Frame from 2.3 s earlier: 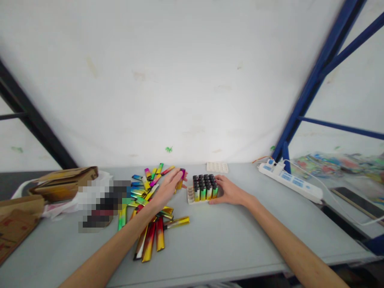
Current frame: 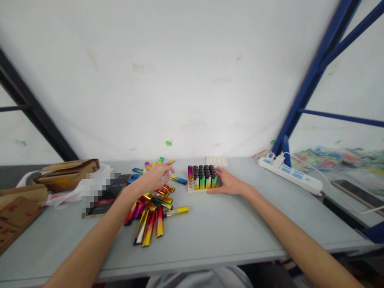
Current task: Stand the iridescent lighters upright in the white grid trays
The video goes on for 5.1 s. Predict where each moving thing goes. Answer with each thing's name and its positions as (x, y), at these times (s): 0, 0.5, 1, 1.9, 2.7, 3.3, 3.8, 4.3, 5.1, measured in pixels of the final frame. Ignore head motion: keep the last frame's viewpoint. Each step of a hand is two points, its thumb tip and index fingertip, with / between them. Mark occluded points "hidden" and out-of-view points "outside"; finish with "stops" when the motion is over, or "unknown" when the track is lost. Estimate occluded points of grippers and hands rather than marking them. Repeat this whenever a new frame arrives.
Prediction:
blue-gold lighter: (179, 180) (178, 172) (177, 174) hidden (190, 176) stops
red-gold lighter: hidden hidden hidden hidden hidden hidden (168, 183) (176, 170) (177, 174)
left hand: (172, 175)/(173, 174) (181, 174)/(179, 173) (187, 170)/(178, 180) unknown

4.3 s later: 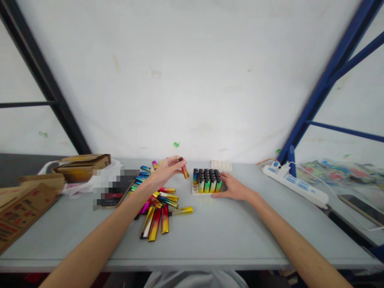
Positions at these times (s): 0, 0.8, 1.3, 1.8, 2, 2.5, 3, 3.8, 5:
red-gold lighter: (184, 170) (185, 173) (196, 177) (196, 182) (196, 180) (196, 181) (196, 181) (196, 181) hidden
silver-gold lighter: hidden hidden hidden hidden hidden (170, 190) (184, 167) (183, 172) (196, 183)
left hand: (186, 162)/(186, 164) (189, 169)/(185, 177) (197, 170)/(197, 174) (199, 181)/(200, 179) (198, 181)/(198, 174) (166, 196)/(170, 193) (183, 171)/(182, 171) (188, 164)/(184, 177) (199, 184)/(199, 180)

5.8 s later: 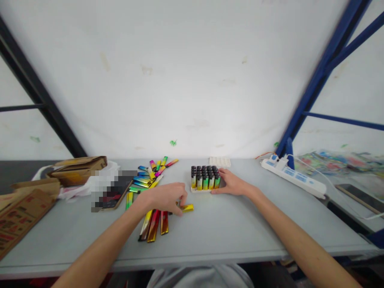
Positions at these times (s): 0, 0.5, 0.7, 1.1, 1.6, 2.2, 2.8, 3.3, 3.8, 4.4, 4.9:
white grid tray: (205, 190) (205, 190) (205, 190) (205, 190) (205, 190) (205, 190) (205, 190) (196, 174) (197, 164) stops
white grid tray: (220, 162) (220, 162) (220, 162) (220, 162) (220, 162) (220, 162) (220, 162) (220, 162) (217, 170) (214, 178) (215, 179)
silver-gold lighter: (184, 209) (184, 178) (184, 175) (182, 171) (187, 176) (194, 181) (194, 183) hidden hidden hidden hidden
left hand: (180, 215)/(181, 209) (191, 170)/(189, 173) (189, 164)/(188, 169) (187, 159)/(188, 174) unknown
right hand: (212, 195)/(213, 179) (212, 194)/(211, 178) (212, 194)/(212, 178) (212, 194)/(212, 178) (212, 194)/(211, 178) (212, 194)/(212, 178) (211, 195)/(212, 178) (200, 178)/(205, 165) (204, 167)/(209, 156) (219, 186)/(214, 180) unknown

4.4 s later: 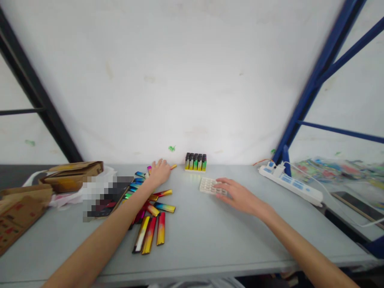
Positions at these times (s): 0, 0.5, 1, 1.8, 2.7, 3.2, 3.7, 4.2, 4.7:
white grid tray: (212, 186) (213, 188) (213, 188) (211, 189) (200, 195) stops
red-gold lighter: (171, 168) (176, 172) (181, 174) (185, 171) (181, 181) (190, 183) stops
left hand: (169, 170)/(169, 172) (177, 174)/(176, 170) (185, 177)/(183, 173) (192, 166)/(191, 172) (184, 171)/(185, 181) (192, 180)/(193, 177) (189, 182)/(190, 180) (163, 175)/(162, 174) (163, 179)/(160, 180)

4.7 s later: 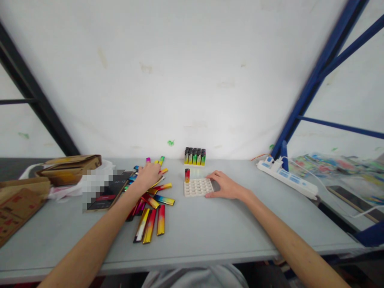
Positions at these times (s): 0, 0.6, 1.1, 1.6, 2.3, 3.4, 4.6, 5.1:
magenta-gold lighter: (160, 173) (174, 161) (177, 171) (178, 172) (185, 178) stops
green-gold lighter: (161, 162) (161, 162) (161, 162) (161, 162) (161, 162) (163, 162) (174, 160) (173, 168)
left hand: (163, 172)/(159, 173) (179, 159)/(177, 157) (181, 160)/(180, 174) (183, 161)/(184, 170) (189, 177)/(189, 174) (162, 167)/(161, 167) (180, 162)/(178, 163) (180, 161)/(171, 174)

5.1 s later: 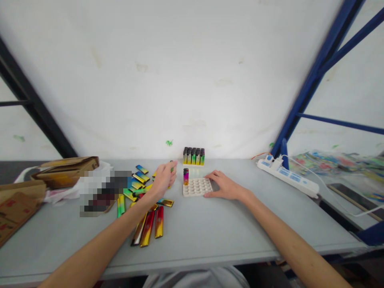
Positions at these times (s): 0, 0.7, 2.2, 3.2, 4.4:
green-gold lighter: (172, 169) hidden (185, 181) stops
pink-gold lighter: (145, 164) (145, 164) (145, 164) (160, 160) (178, 173)

